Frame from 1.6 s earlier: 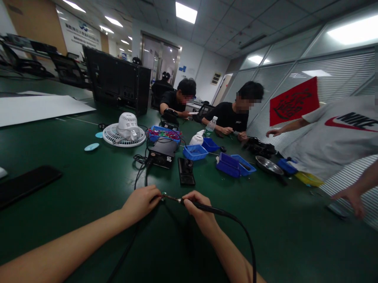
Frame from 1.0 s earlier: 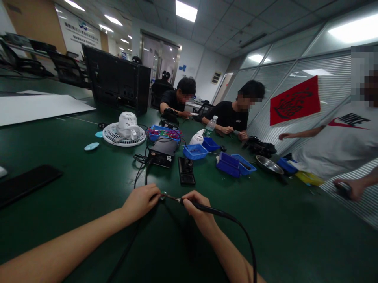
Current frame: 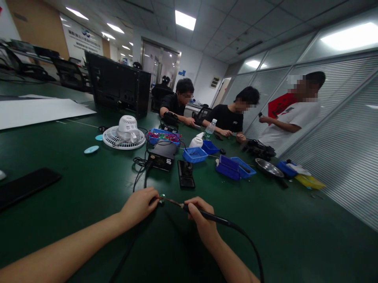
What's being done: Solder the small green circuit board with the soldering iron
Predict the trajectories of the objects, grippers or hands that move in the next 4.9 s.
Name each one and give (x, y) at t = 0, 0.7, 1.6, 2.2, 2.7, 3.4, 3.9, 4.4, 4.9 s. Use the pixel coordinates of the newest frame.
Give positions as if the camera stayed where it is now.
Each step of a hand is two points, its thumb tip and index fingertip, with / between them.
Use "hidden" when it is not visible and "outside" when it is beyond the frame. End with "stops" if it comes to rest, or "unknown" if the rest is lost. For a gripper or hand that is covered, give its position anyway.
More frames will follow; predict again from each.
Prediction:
black soldering iron: (201, 212) (196, 217) (196, 219) (198, 217) (198, 218) (197, 217) (199, 217) (196, 216) (195, 217)
right hand: (189, 204)/(186, 206) (185, 209)/(181, 211) (185, 210)/(180, 213) (186, 209)/(181, 212) (185, 209)/(180, 212) (185, 209)/(180, 213) (186, 207)/(181, 210) (183, 208)/(179, 209) (182, 208)/(178, 210)

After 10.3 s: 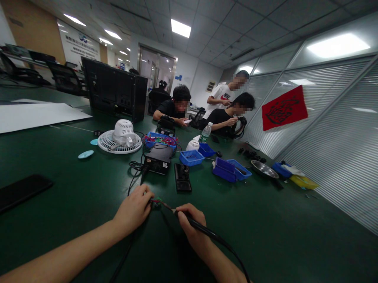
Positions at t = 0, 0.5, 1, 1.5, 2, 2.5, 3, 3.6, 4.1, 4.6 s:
left hand: (148, 202)/(153, 200) (155, 205)/(152, 201) (153, 202)/(152, 206) stops

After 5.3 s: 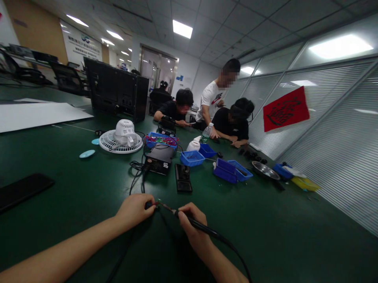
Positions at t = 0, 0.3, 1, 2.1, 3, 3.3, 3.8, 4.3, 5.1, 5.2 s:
left hand: (153, 206)/(153, 209) (153, 205)/(152, 209) (153, 204)/(151, 209) (152, 207)/(154, 203) (151, 203)/(155, 200) (152, 203)/(155, 199) (153, 203)/(155, 205) stops

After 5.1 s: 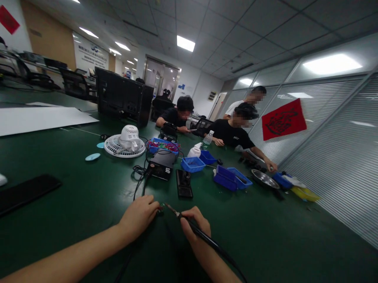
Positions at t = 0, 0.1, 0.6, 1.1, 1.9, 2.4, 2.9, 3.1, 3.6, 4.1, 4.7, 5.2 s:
left hand: (156, 208)/(156, 212) (156, 208)/(156, 211) (156, 208)/(156, 210) (155, 208)/(157, 210) (157, 205)/(161, 196) (142, 188)/(135, 174) (131, 206)/(125, 186) (132, 206)/(125, 186) (130, 207)/(126, 187) (133, 203)/(134, 195) (149, 212)/(153, 203) (149, 212)/(156, 204)

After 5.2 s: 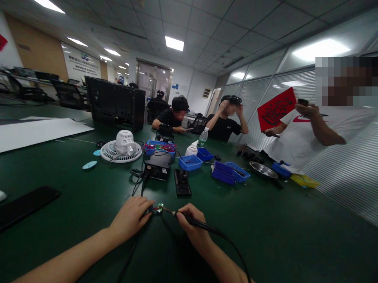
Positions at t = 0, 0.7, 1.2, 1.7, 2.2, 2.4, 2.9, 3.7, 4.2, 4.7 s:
left hand: (149, 212)/(155, 205) (150, 213)/(153, 210) (151, 211)/(151, 214) stops

